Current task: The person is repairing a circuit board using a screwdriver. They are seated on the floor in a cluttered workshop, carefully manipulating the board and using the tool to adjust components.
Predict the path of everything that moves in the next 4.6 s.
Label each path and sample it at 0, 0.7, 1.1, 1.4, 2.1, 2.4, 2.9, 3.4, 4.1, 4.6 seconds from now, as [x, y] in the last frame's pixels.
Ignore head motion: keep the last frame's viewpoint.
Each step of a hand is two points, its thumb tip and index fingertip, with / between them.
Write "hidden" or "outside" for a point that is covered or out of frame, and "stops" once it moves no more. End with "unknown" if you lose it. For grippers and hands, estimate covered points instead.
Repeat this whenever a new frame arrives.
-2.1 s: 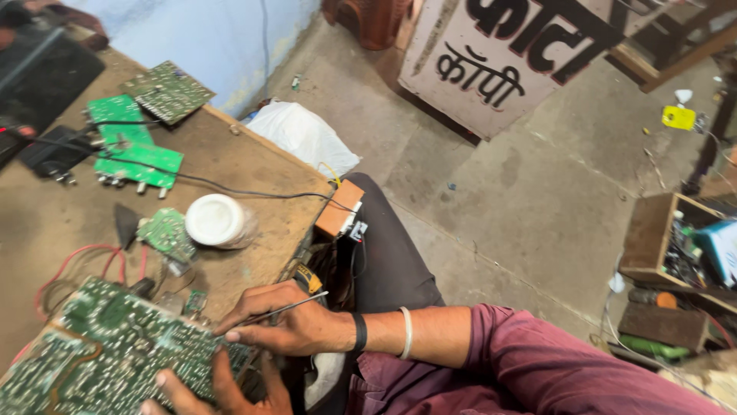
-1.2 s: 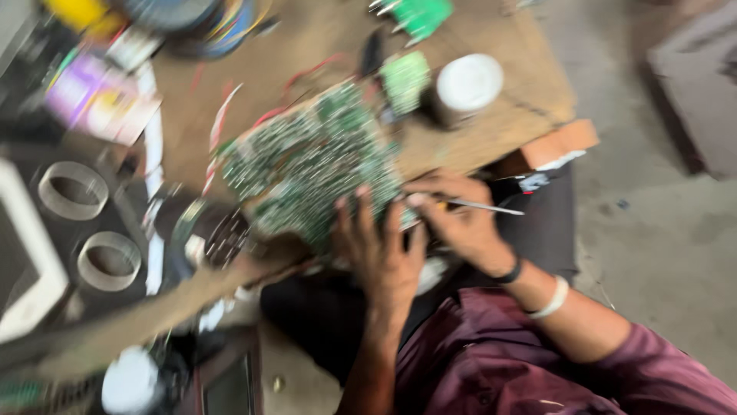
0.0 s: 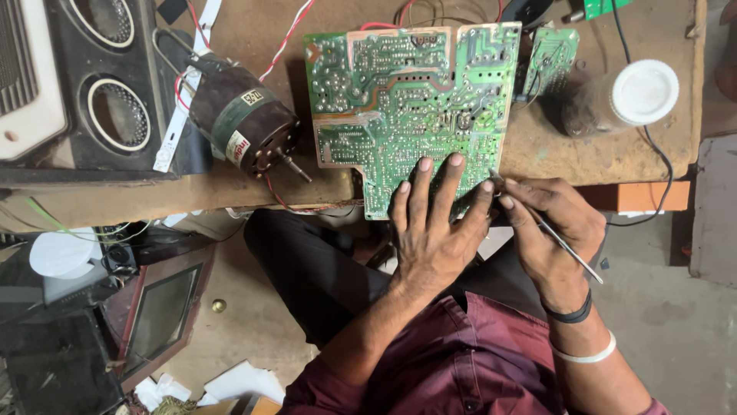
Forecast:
thin metal screwdriver: [548, 229] [538, 229] [544, 228] [540, 222] [533, 228] [537, 229] [546, 218] [540, 211] stops
left hand: [480, 211]/[488, 181] [478, 205]/[486, 178] [480, 206]/[487, 176] [480, 209]/[487, 176] [475, 204]/[485, 176] [477, 204]/[485, 175] [482, 201]/[485, 171] [485, 200]/[484, 171] stops
right hand: [505, 199]/[511, 185] [496, 196]/[501, 181] [500, 193]/[507, 178] [497, 192]/[506, 178] [493, 190]/[502, 174] [494, 190]/[504, 180] [499, 189]/[506, 174] [496, 185]/[501, 169] stops

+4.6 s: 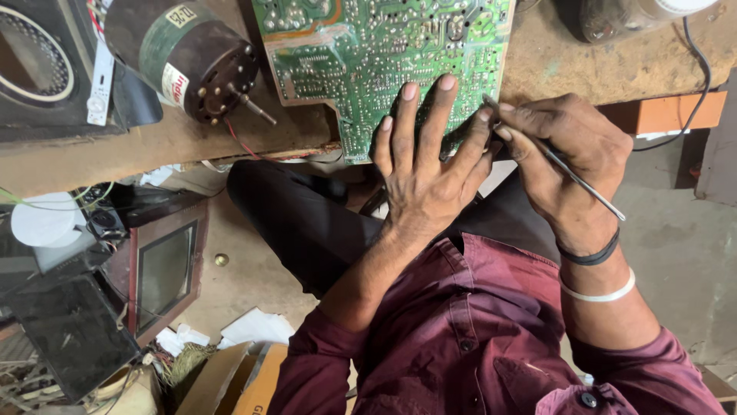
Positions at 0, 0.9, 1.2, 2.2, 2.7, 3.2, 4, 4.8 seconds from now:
thin metal screwdriver: [555, 159] [556, 160] [553, 159] [529, 155] [531, 149] [529, 143] [548, 129] [532, 140]
left hand: [490, 142]/[488, 107] [490, 139]/[491, 106] [489, 135]/[492, 101] [474, 113]/[482, 80] [480, 109]/[479, 76] [492, 113]/[478, 77] [487, 122]/[479, 73] [482, 121]/[480, 73]
right hand: [500, 125]/[509, 108] [501, 121]/[512, 108] [500, 120]/[512, 105] [510, 133]/[511, 106] [509, 127]/[506, 100] [506, 123]/[506, 99] [508, 108]/[513, 88] [501, 111]/[504, 95]

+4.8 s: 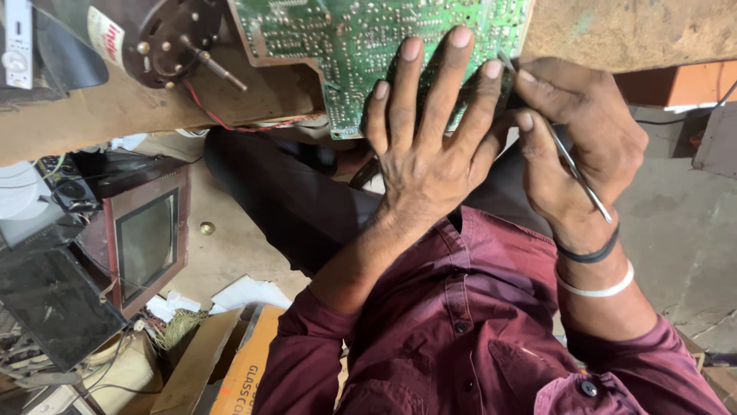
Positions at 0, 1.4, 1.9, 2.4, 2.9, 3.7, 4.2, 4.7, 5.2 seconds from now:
thin metal screwdriver: [556, 139] [552, 139] [548, 141] [547, 142] [550, 146] [549, 150] [537, 141] [532, 155] [537, 143]
left hand: [494, 113]/[496, 58] [492, 114]/[489, 62] [488, 116]/[491, 62] [495, 113]/[488, 60] [491, 115]/[493, 64] [500, 111]/[495, 60] [496, 108]/[491, 63] [498, 109]/[496, 60] [507, 107]/[492, 56]

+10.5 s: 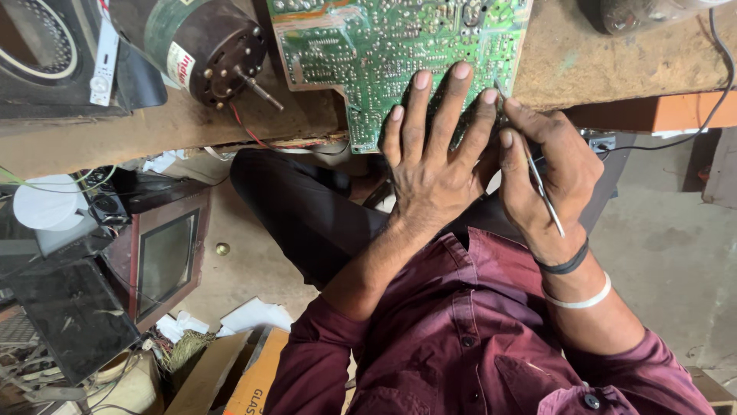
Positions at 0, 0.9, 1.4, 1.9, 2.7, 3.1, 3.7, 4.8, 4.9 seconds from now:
left hand: [504, 132]/[491, 87] [491, 131]/[485, 94] [490, 132]/[485, 94] [490, 131]/[487, 94] [485, 128]/[490, 85] [497, 132]/[489, 88] [499, 133]/[492, 90] stops

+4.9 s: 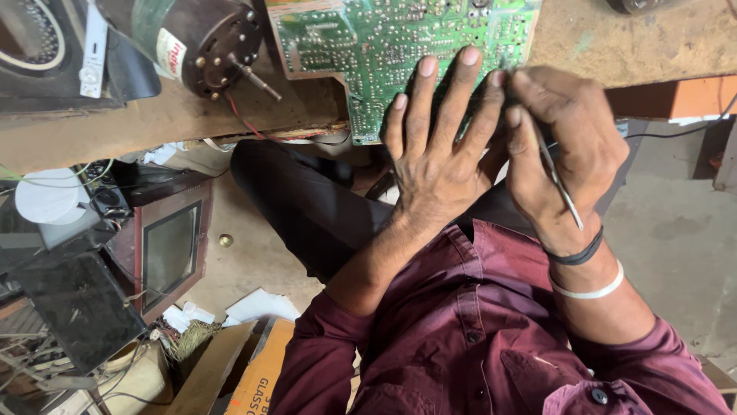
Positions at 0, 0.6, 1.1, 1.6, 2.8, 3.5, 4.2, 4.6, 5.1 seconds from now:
thin metal screwdriver: [544, 149] [542, 150] [546, 143] [558, 153] hidden [565, 144] [565, 145] [558, 144] [560, 148]
left hand: [512, 120]/[495, 72] [505, 118]/[493, 75] [511, 119]/[492, 73] [510, 118]/[494, 70] [508, 122]/[494, 71] [505, 122]/[493, 73] [504, 120]/[492, 74] [503, 119]/[492, 76] [494, 117]/[492, 73]
right hand: [517, 106]/[523, 87] [512, 107]/[519, 87] [515, 107]/[516, 90] [529, 112]/[534, 105] [602, 98]/[578, 90] [526, 107]/[524, 94] [526, 97]/[519, 90] stops

